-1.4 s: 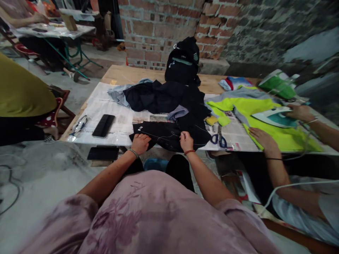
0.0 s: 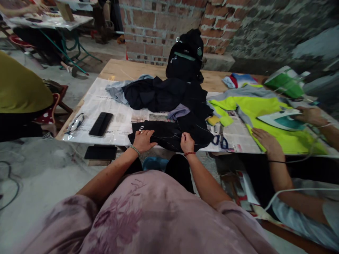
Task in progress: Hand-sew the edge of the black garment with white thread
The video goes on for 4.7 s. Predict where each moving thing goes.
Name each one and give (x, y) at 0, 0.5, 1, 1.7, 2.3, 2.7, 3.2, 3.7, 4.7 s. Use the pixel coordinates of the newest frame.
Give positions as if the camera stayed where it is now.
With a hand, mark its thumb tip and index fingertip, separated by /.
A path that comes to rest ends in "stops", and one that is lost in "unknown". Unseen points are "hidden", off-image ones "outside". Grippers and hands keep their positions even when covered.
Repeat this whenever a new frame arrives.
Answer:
sewing needle with white thread: (181, 136) (180, 137) (180, 136) (181, 135) (160, 135) (158, 137) (156, 136) stops
left hand: (156, 143)/(155, 132) (153, 140)/(154, 140) stops
right hand: (183, 135)/(181, 134) (183, 135)/(181, 134) (183, 135)/(181, 134) (184, 134)/(183, 133) (163, 134)/(160, 135) (161, 136)/(158, 137) (159, 136)/(156, 137) (154, 134)/(155, 135) (156, 134)/(157, 139)

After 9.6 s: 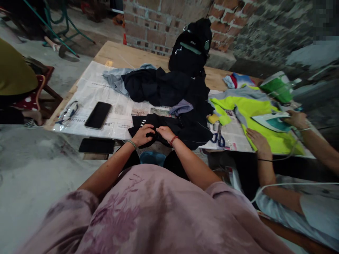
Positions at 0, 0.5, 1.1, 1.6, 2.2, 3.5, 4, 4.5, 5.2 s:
left hand: (152, 137)/(155, 134) (153, 136)/(155, 134) (154, 134)/(155, 135) (153, 132)/(155, 132) (153, 137)/(152, 136) (135, 132)/(135, 129) (153, 140)/(153, 128) (154, 136)/(155, 134) (153, 135)/(155, 135)

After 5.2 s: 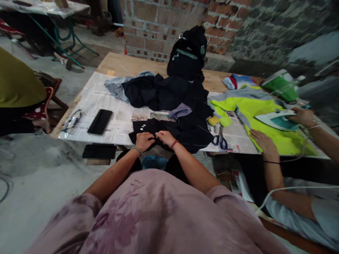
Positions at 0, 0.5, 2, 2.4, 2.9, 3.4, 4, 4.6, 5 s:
sewing needle with white thread: (156, 135) (164, 140) (155, 137) (155, 136) (155, 136) (158, 141) stops
right hand: (156, 133)/(157, 138) (167, 141)/(165, 142) (156, 138)/(154, 138) (156, 137)/(155, 138) (156, 135)/(157, 137) (158, 140)/(158, 142) stops

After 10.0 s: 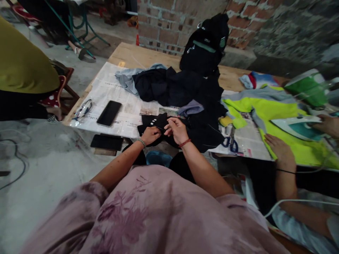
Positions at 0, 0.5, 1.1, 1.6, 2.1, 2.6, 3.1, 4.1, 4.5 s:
sewing needle with white thread: (167, 122) (168, 116) (181, 102) (185, 109) (186, 139) (191, 141) stops
left hand: (160, 134)/(161, 136) (160, 134)/(161, 136) (159, 134)/(161, 136) (159, 134)/(161, 135) (160, 133)/(161, 135) (153, 140)/(154, 138) (148, 134)/(148, 133) (143, 137)/(146, 130) (148, 138)/(150, 131)
right hand: (169, 120)/(168, 121) (169, 116)/(166, 115) (185, 104)/(178, 100) (189, 105)/(187, 97) (181, 147)/(182, 144) (191, 146)/(188, 145) (190, 143)/(189, 142) stops

